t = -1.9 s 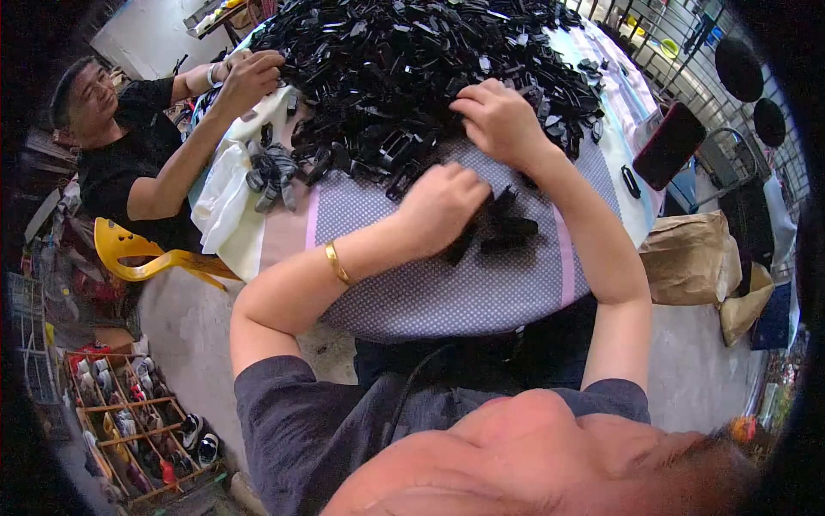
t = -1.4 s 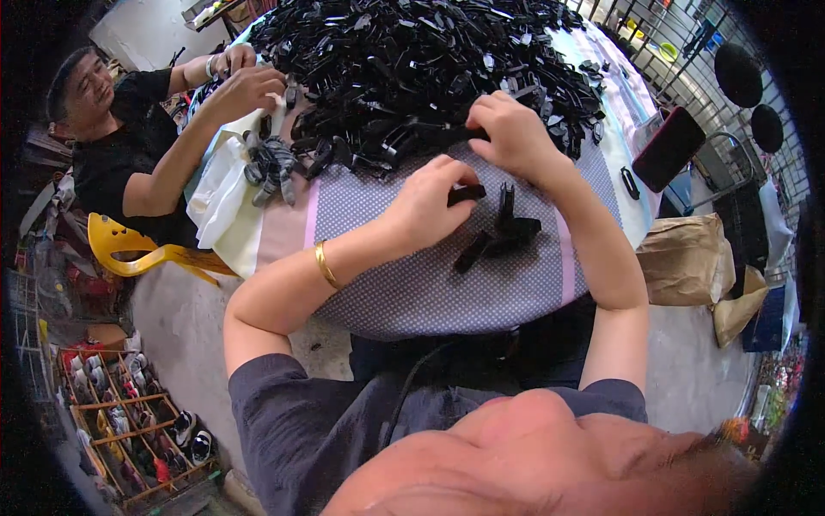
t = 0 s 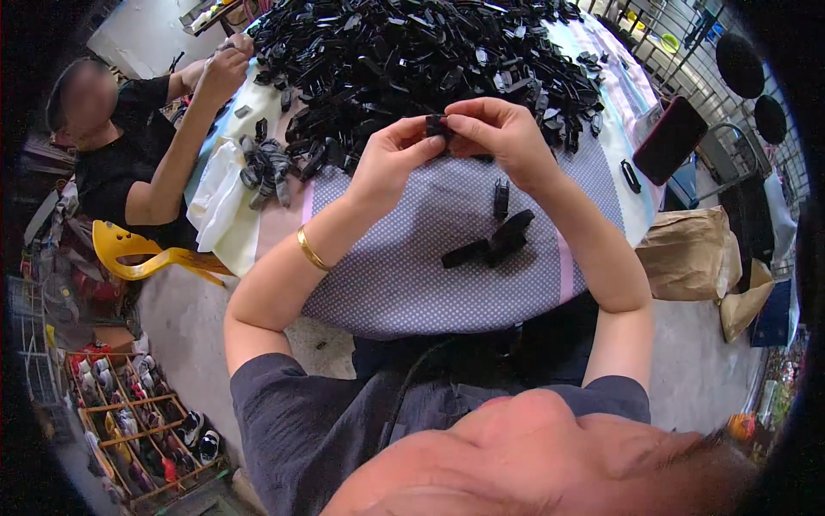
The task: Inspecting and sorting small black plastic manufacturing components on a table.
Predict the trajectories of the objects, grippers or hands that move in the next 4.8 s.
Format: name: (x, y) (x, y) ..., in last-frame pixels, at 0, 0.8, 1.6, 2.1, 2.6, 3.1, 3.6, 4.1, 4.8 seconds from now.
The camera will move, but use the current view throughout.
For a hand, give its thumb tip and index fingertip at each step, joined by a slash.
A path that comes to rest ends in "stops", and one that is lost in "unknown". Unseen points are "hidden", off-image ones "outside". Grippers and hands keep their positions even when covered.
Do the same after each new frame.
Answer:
black plastic clip: (436, 126) (435, 125) (453, 231) (462, 247) stops
black plastic clip: (501, 199) (501, 199) (501, 199) (487, 209) (450, 176) (440, 135) (444, 133) (444, 131) (458, 149)
left hand: (437, 142)/(443, 121) (428, 133)/(430, 108) (469, 207)/(479, 191) (469, 210)/(482, 198) (465, 195)/(467, 162) (445, 147)/(447, 122) (435, 143)/(439, 122) (429, 130)/(439, 113) (458, 155)/(461, 124)
right hand: (454, 118)/(446, 113) (447, 128)/(449, 120) (536, 161)/(549, 147) (472, 154)/(475, 139) (451, 141)/(444, 123) (457, 130)/(450, 122) (460, 129)/(452, 127) (451, 138)/(455, 125) (548, 84)/(537, 78)

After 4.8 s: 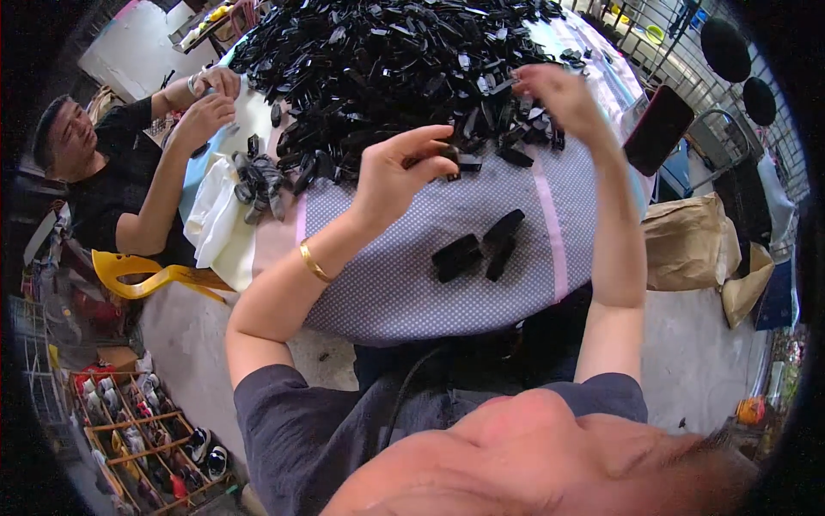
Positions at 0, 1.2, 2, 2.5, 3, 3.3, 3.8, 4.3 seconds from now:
black plastic clip: (438, 155) (455, 230) stops
black plastic clip: hidden (447, 129) (435, 124) (444, 133) (479, 218) stops
black plastic clip: hidden hidden hidden hidden hidden hidden (446, 127) (429, 122)
left hand: (439, 161)/(441, 130) (434, 143)/(434, 123) (427, 131)/(430, 110) (424, 127)/(434, 111) (476, 229)/(488, 206) (461, 164)/(470, 155) (435, 139)/(445, 123) (426, 135)/(424, 112)
right hand: (524, 83)/(514, 78) (463, 116)/(451, 119) (445, 131)/(442, 124) (432, 156)/(435, 140) (564, 104)/(582, 108) (550, 86)/(548, 72) (472, 126)/(460, 106) (447, 138)/(442, 115)

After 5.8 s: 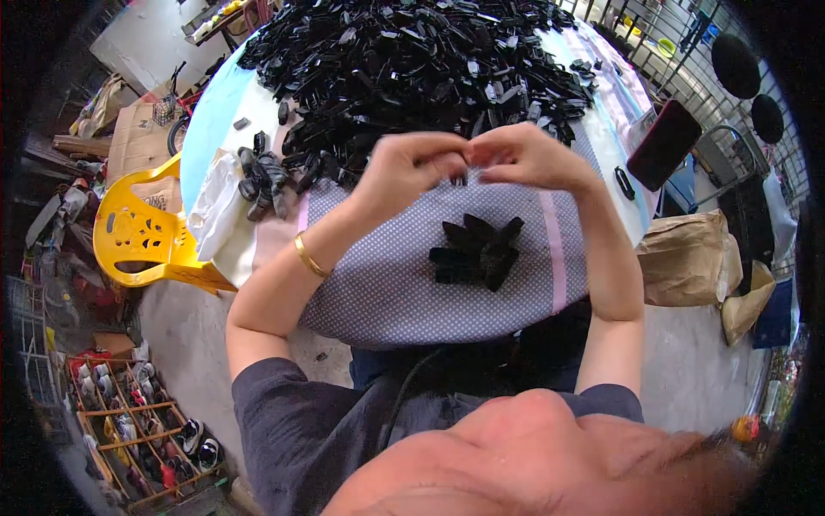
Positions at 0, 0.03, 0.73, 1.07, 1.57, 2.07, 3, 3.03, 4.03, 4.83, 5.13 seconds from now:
black plastic clip: (449, 157) (449, 172) (456, 224) stops
black plastic clip: hidden hidden (447, 163) (430, 131) (441, 136) (450, 145) (457, 198) stops
black plastic clip: hidden hidden hidden hidden hidden hidden hidden hidden (434, 132) (446, 149) (440, 153)
left hand: (453, 165)/(465, 145) (460, 185)/(474, 160) (443, 175)/(450, 158) (437, 142)/(436, 121) (437, 144)/(437, 120) (433, 140)/(449, 126) (445, 174)/(452, 148) (443, 171)/(450, 144) (423, 131)/(432, 111) (434, 144)/(450, 133) (451, 162)/(457, 126)
right hand: (483, 160)/(471, 140) (497, 149)/(484, 131) (509, 78)/(504, 70) (488, 91)/(480, 94) (457, 142)/(455, 132) (441, 169)/(446, 152) (497, 71)/(494, 62) (497, 74)/(495, 64) (449, 156)/(447, 132) (437, 174)/(442, 154) (510, 140)/(513, 127)

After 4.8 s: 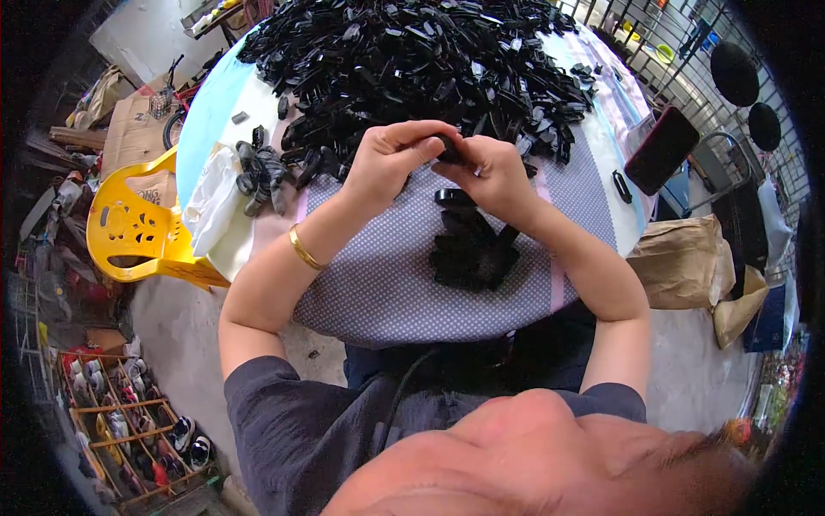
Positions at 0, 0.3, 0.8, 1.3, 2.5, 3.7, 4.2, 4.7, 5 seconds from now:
black plastic clip: (446, 148) (439, 152) (470, 207) (466, 203) hidden hidden hidden hidden hidden
black plastic clip: hidden hidden hidden hidden (512, 195) (530, 161) (533, 160) (538, 156) (541, 158)
left hand: (435, 143)/(450, 132) (450, 162)/(457, 125) (473, 218)/(488, 197) (470, 216)/(490, 176) (468, 211)/(478, 191) (523, 160)/(526, 148) (521, 160)/(533, 142) (527, 153)/(536, 134) (533, 147)/(543, 131)
right hand: (436, 173)/(441, 154) (508, 141)/(511, 128) (576, 92)/(573, 84) (570, 89)/(577, 85) (518, 196)/(506, 192) (540, 167)/(532, 158) (545, 164)/(534, 155) (545, 163)/(543, 155) (529, 172)/(527, 164)

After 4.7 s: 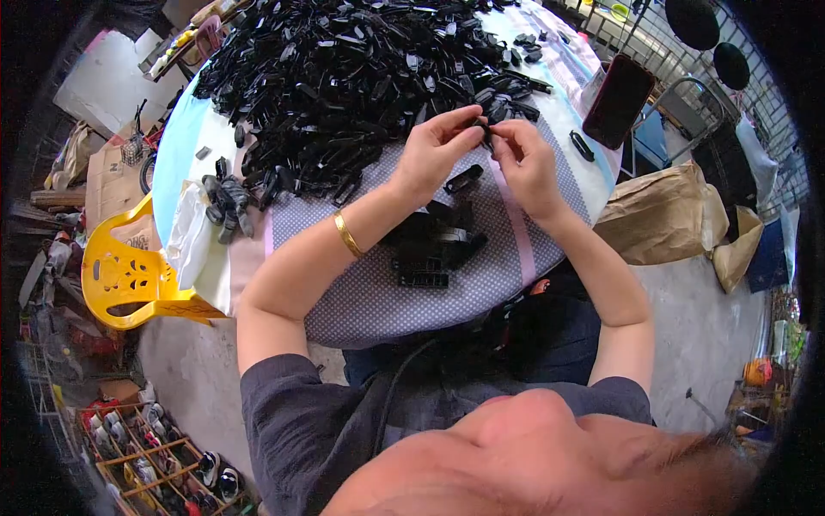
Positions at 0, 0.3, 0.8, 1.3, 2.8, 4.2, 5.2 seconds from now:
black plastic clip: (483, 132) (485, 133) (469, 186) (458, 189) (458, 189) hidden hidden
black plastic clip: (463, 179) (463, 179) (488, 162) (508, 149) (491, 129) hidden hidden
black plastic clip: hidden hidden hidden hidden hidden (485, 164) (466, 143)
left hand: (472, 131)/(478, 111) (474, 124)/(483, 106) (460, 149)/(459, 135) (452, 145)/(454, 131) (476, 125)/(483, 113) (473, 167)/(478, 154) (475, 157)/(476, 136)
right hand: (493, 138)/(490, 130) (477, 149)/(475, 142) (475, 185)/(469, 165) (511, 151)/(498, 137) (493, 133)/(491, 123) (456, 55)/(454, 42) (474, 69)/(471, 57)

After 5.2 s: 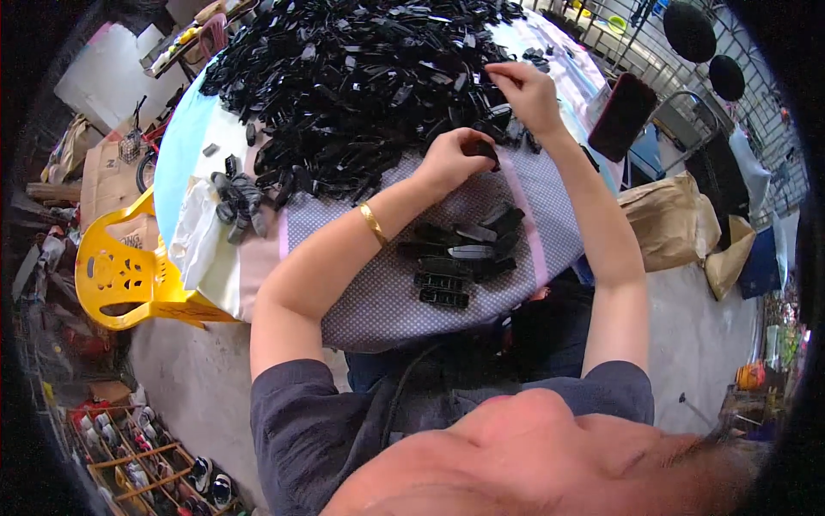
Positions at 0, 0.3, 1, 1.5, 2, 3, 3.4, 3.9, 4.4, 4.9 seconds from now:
black plastic clip: (482, 152) (494, 149) (495, 140) (498, 137) (497, 157) hidden hidden hidden hidden hidden
handful of black plastic parts: hidden hidden hidden hidden hidden hidden hidden (403, 159) (433, 138) (390, 125)
left hand: (490, 166)/(491, 146) (491, 153)/(497, 134) (492, 152)/(493, 134) (496, 143)/(499, 125) (490, 141)/(498, 138) (512, 357)/(559, 324) (319, 137)/(285, 116) (382, 119)/(363, 104) (427, 101)/(414, 91) (351, 125)/(356, 110)
right hand: (493, 81)/(490, 69) (515, 159)/(504, 132) (512, 146)/(502, 140) (508, 147)/(503, 138) (493, 175)/(488, 165) (568, 334)/(557, 269) (490, 285)/(476, 254) (427, 152)/(420, 137) (449, 111)/(447, 84) (430, 138)/(422, 118)

